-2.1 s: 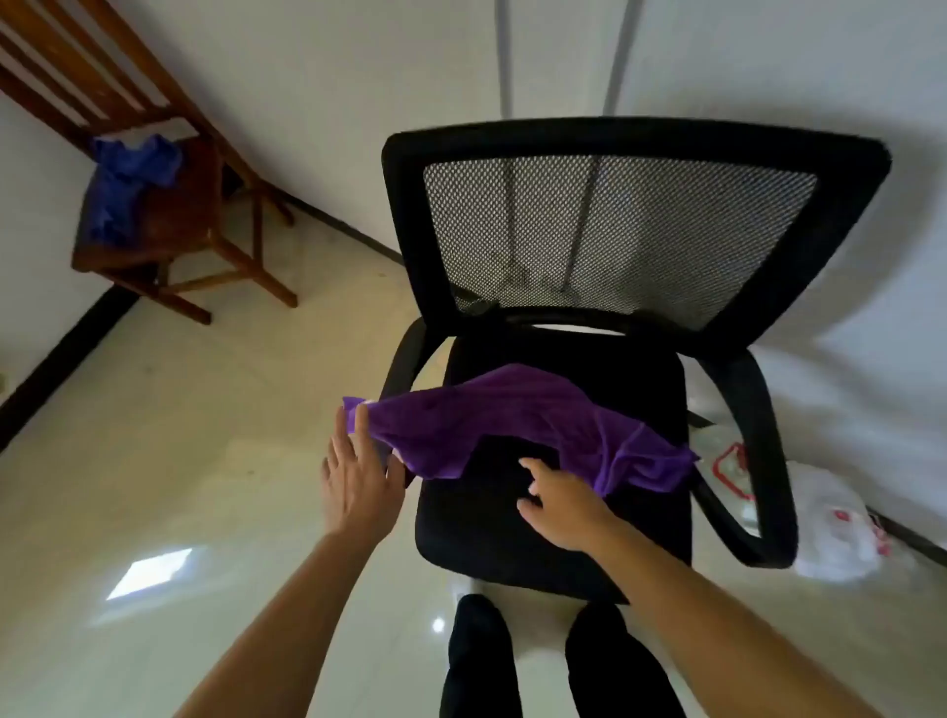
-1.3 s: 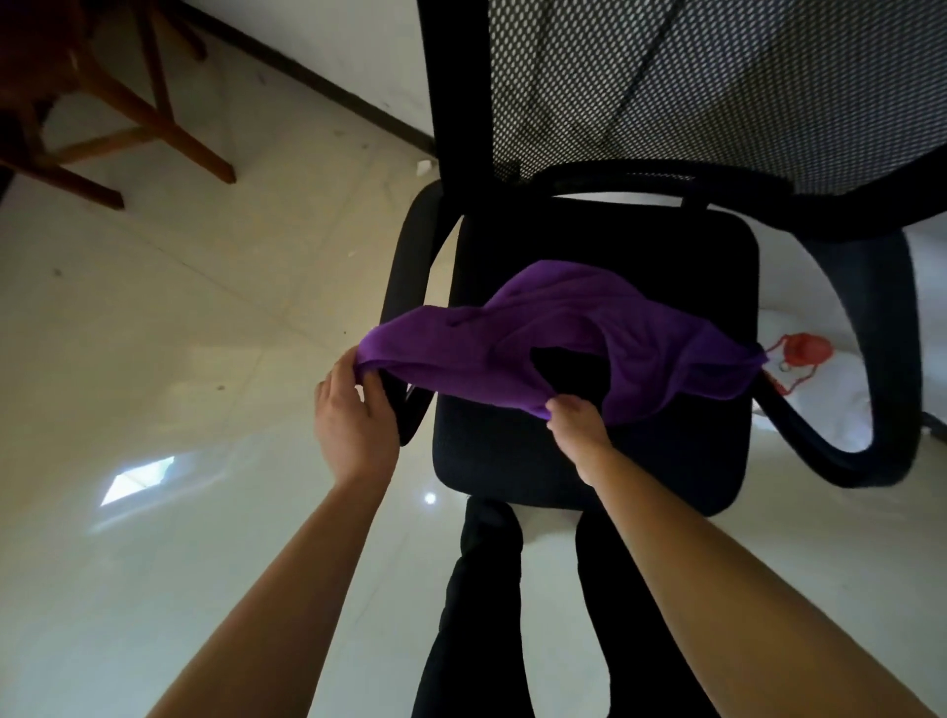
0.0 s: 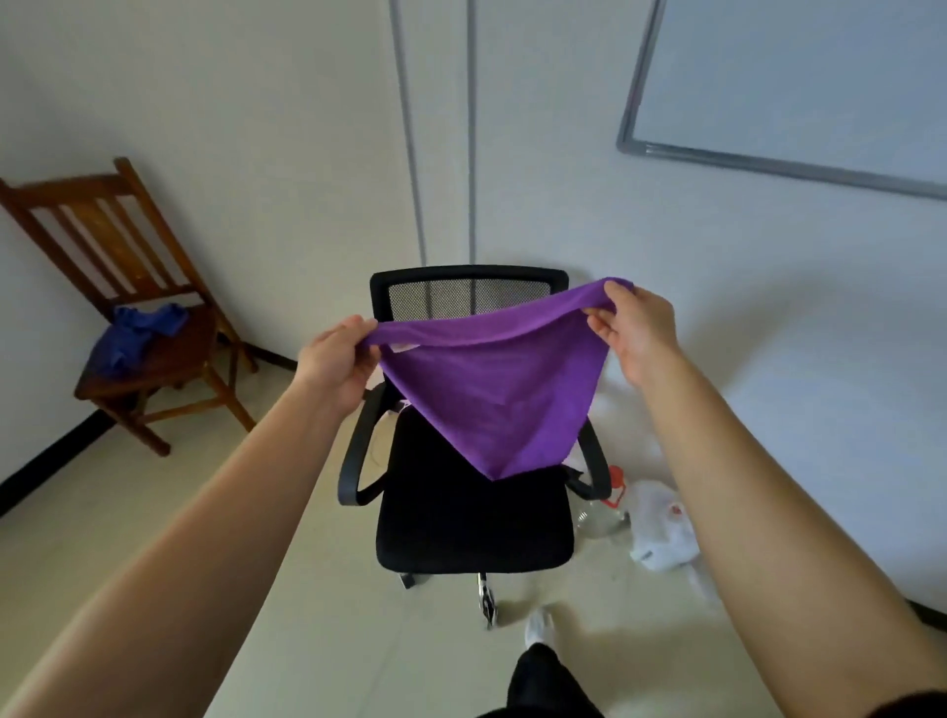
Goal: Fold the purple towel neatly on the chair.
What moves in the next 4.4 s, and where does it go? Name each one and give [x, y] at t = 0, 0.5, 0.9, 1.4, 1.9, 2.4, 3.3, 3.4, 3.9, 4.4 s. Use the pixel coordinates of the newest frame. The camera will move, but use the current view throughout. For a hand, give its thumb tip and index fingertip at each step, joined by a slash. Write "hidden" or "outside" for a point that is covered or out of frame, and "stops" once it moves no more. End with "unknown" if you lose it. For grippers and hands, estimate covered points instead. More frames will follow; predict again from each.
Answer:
purple towel: [500, 378] [464, 412] [476, 411] [480, 352] [466, 487] [468, 520] [471, 473] [471, 473] [471, 464] [470, 463]
left hand: [376, 322]/[369, 320] [326, 306]/[319, 309] [360, 310]/[350, 296] [343, 279]/[335, 268] [363, 535]/[358, 524] [377, 632]/[372, 622] [401, 435]/[402, 429] [403, 428]/[408, 422] [416, 445]/[410, 435] [409, 540]/[417, 528]
right hand: [607, 289]/[602, 290] [603, 291]/[607, 287] [592, 292]/[588, 284] [626, 262]/[617, 255] [598, 514]/[584, 527] [579, 606]/[570, 605] [525, 424]/[526, 419] [524, 423]/[524, 418] [508, 441]/[518, 416] [540, 524]/[530, 509]

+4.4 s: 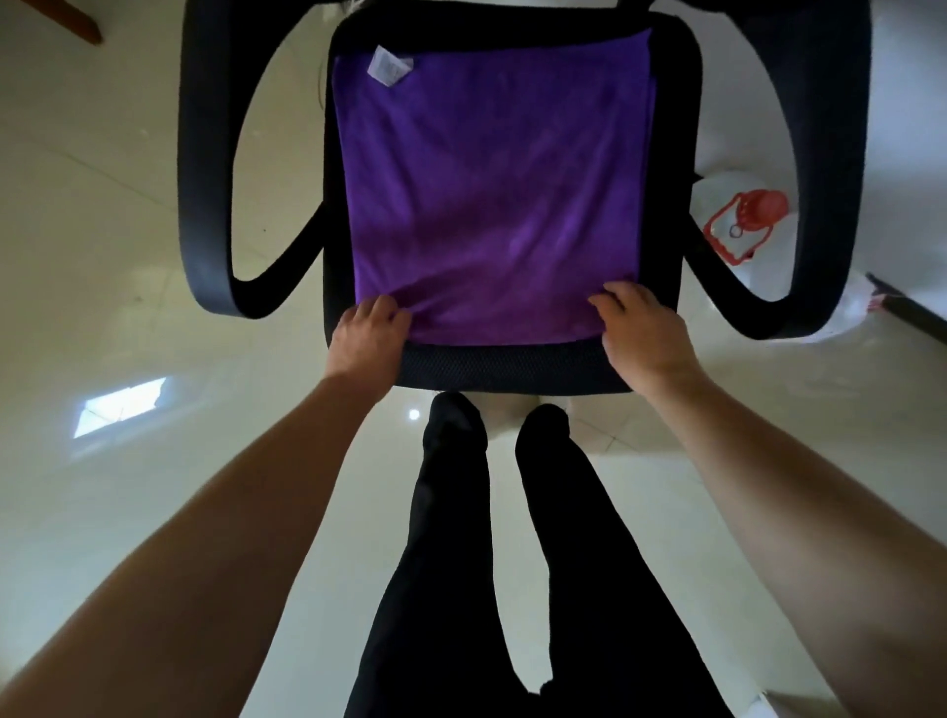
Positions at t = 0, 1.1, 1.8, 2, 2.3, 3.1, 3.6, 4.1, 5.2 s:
purple towel: [496, 195] outside [506, 282] [506, 312] [511, 285] [505, 233] [507, 234] [512, 250] [437, 235]
left hand: [380, 353]/[393, 329] outside [382, 442]/[401, 416] [393, 473]/[413, 449] [387, 394]/[387, 367] [389, 254]/[344, 258] [364, 323]/[367, 316] [362, 315]/[341, 316] [321, 304]/[336, 300]
right hand: [618, 338]/[605, 305] outside [662, 396]/[661, 391] [647, 429]/[645, 422] [671, 333]/[679, 339] [618, 195]/[660, 213] [639, 240]/[659, 269] [634, 251]/[639, 283] [393, 299]/[400, 270]

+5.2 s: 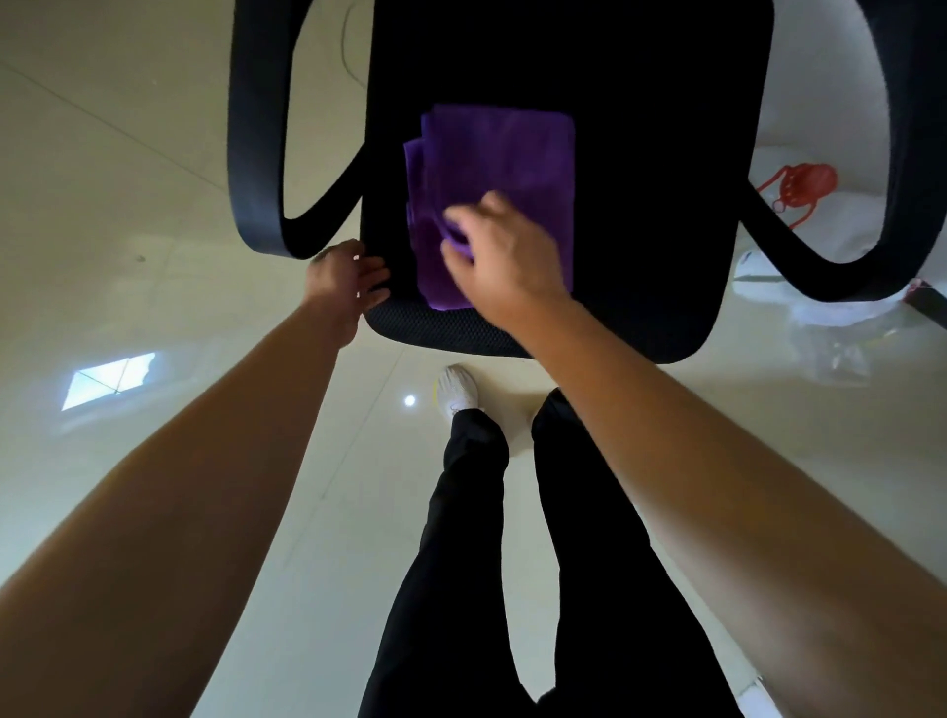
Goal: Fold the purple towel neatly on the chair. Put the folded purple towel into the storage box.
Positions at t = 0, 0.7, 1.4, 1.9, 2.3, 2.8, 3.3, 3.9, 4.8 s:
purple towel: [500, 175] [500, 216] [495, 223] [671, 93] hidden hidden hidden outside outside
left hand: [360, 253]/[376, 250] [471, 199]/[463, 149] [399, 204]/[410, 243] outside/[474, 53] unknown
right hand: [449, 243]/[454, 214] [544, 217]/[553, 219] [574, 183]/[541, 222] [902, 5]/[742, 107] unknown

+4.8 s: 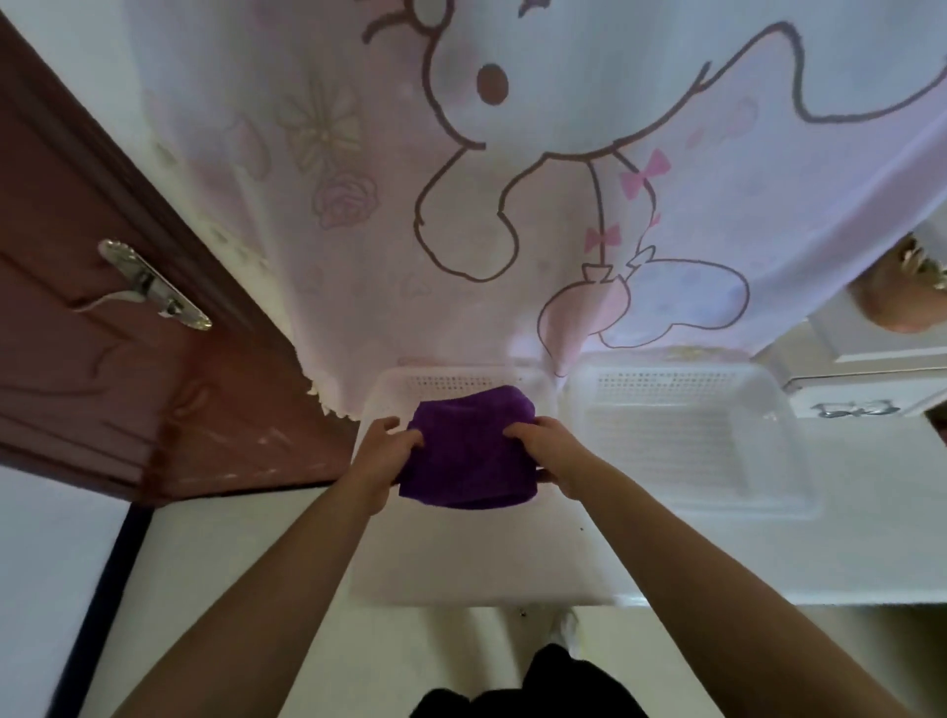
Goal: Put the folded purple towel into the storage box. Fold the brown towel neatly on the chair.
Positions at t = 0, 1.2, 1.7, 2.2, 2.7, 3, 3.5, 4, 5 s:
left hand: [421, 445]/[407, 422] [415, 487]/[434, 419] [423, 407]/[426, 373] [543, 368]/[553, 332] unknown
right hand: [504, 430]/[510, 428] [483, 490]/[488, 409] [486, 409]/[505, 362] [644, 456]/[706, 418] unknown

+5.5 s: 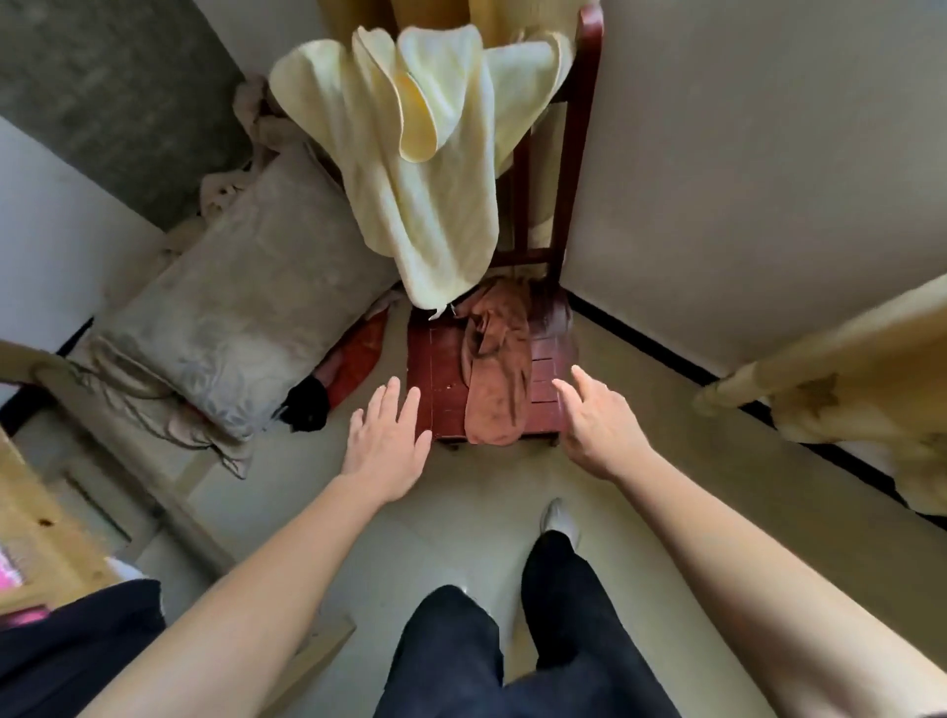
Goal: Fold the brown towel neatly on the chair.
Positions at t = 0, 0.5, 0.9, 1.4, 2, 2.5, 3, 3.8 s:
brown towel: [497, 360] [497, 360] [507, 353] [510, 350] [516, 358] [510, 383] [493, 370] [492, 256]
left hand: [427, 425]/[410, 382] [428, 413]/[427, 388] [431, 432]/[437, 408] [451, 396]/[448, 404] [469, 390]/[465, 395] [510, 351]/[506, 330] [469, 354]/[464, 354] [285, 149]/[295, 142]
right hand: [577, 443]/[571, 400] [485, 460]/[491, 421] [506, 428]/[528, 411] [575, 379]/[566, 392] [586, 441]/[588, 438] [553, 447]/[550, 440] [581, 393]/[575, 394] [721, 142]/[708, 133]

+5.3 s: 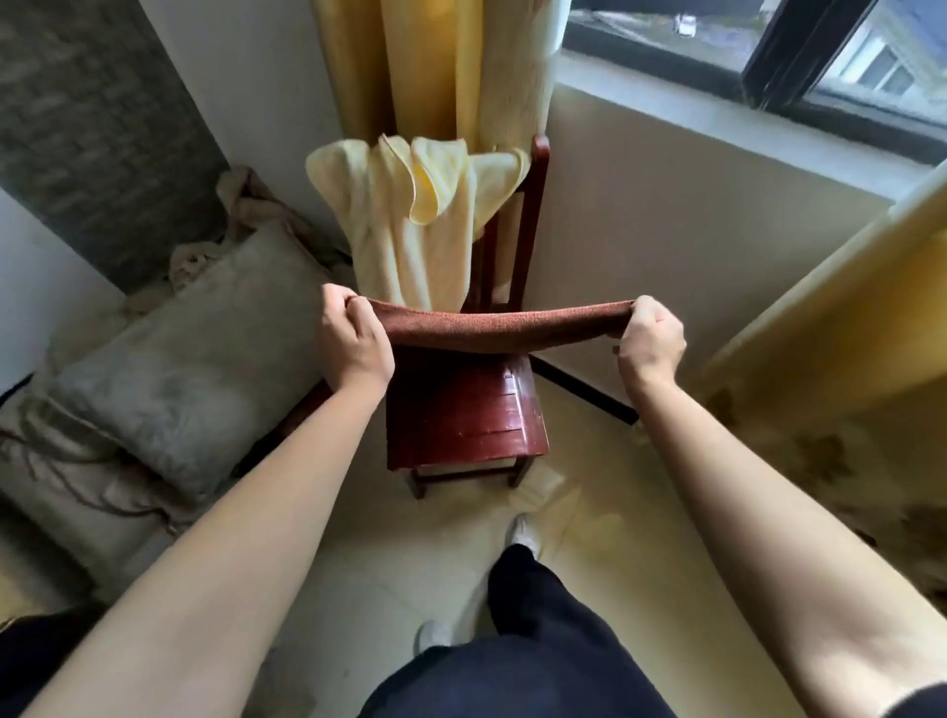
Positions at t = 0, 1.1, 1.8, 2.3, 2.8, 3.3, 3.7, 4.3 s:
brown towel: [496, 330] [465, 377] [460, 396] stops
left hand: [348, 302]/[359, 306] [381, 395]/[384, 402] [415, 440]/[394, 450] [400, 419]/[390, 421] [390, 361]/[384, 361] [411, 399]/[407, 395] [410, 399]/[405, 397] [417, 400]/[411, 403]
right hand: [644, 302]/[617, 323] [539, 367]/[529, 371] [511, 423]/[526, 435] [524, 413]/[537, 412] [508, 384]/[512, 380] [500, 373]/[500, 366] [497, 351]/[506, 344] [512, 372]/[524, 384]

